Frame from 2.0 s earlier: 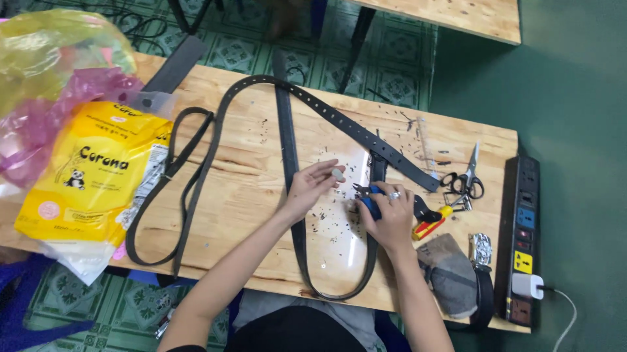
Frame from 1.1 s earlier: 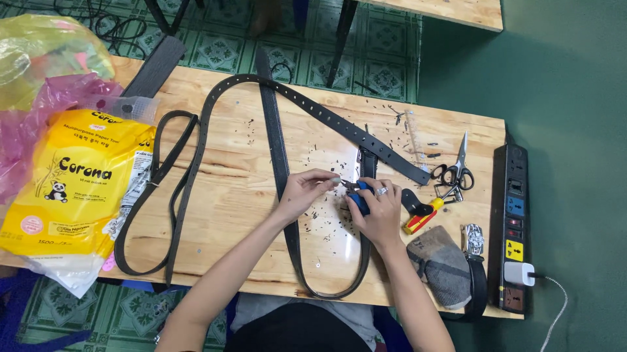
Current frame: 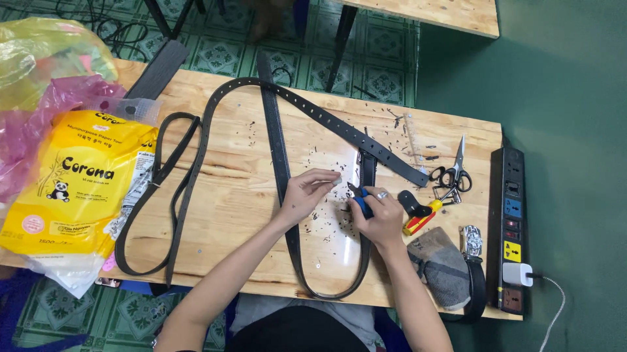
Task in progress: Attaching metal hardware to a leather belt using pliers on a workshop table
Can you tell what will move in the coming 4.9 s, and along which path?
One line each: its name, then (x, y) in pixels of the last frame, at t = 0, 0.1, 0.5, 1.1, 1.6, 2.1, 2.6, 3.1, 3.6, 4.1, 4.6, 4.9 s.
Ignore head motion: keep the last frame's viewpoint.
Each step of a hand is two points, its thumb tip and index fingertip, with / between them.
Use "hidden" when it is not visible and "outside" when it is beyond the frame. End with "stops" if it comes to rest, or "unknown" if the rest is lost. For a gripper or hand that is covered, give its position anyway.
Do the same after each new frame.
small round metal hardware piece: (337, 181) (335, 179) (339, 183) (339, 185) (337, 184) (336, 185) (337, 183) (341, 207) stops
left hand: (335, 185)/(339, 176) (333, 182)/(338, 173) (336, 185)/(338, 177) (338, 191)/(338, 181) (333, 186)/(335, 178) (332, 185)/(334, 177) (333, 185)/(335, 177) (326, 188)/(332, 182) (11, 167)/outside outside (242, 220)/(227, 195) (363, 303)/(360, 293)

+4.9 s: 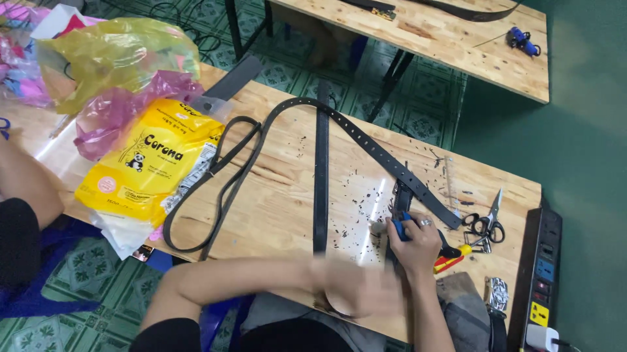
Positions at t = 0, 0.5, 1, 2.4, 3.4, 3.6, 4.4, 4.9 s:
small round metal hardware piece: (376, 229) (377, 226) (373, 204) (366, 207) stops
left hand: (387, 322)/(385, 312) (378, 235)/(378, 220) (374, 211)/(377, 199) (369, 213)/(373, 209) (378, 210)/(381, 204) stops

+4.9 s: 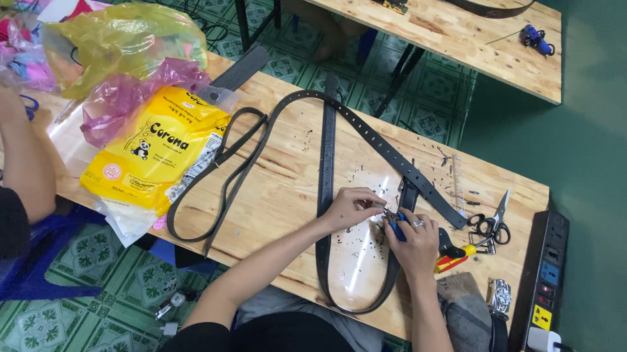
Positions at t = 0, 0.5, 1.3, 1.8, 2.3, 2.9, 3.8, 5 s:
small round metal hardware piece: (370, 203) (370, 204) (382, 201) (386, 203) (387, 202) (387, 204) (387, 202) (393, 201)

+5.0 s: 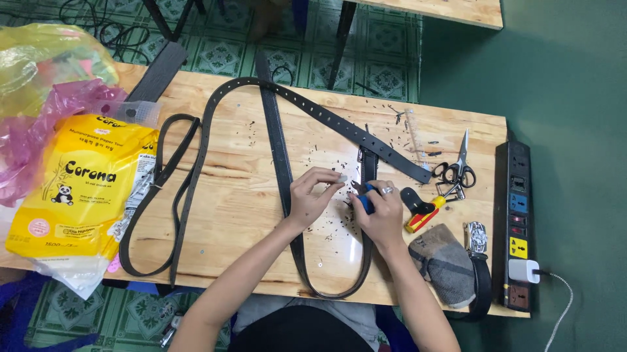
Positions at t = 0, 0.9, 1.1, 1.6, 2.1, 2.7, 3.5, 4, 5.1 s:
small round metal hardware piece: (343, 179) (342, 183) (343, 183) (343, 182) (342, 182) (342, 182) (336, 177) (332, 187) hidden

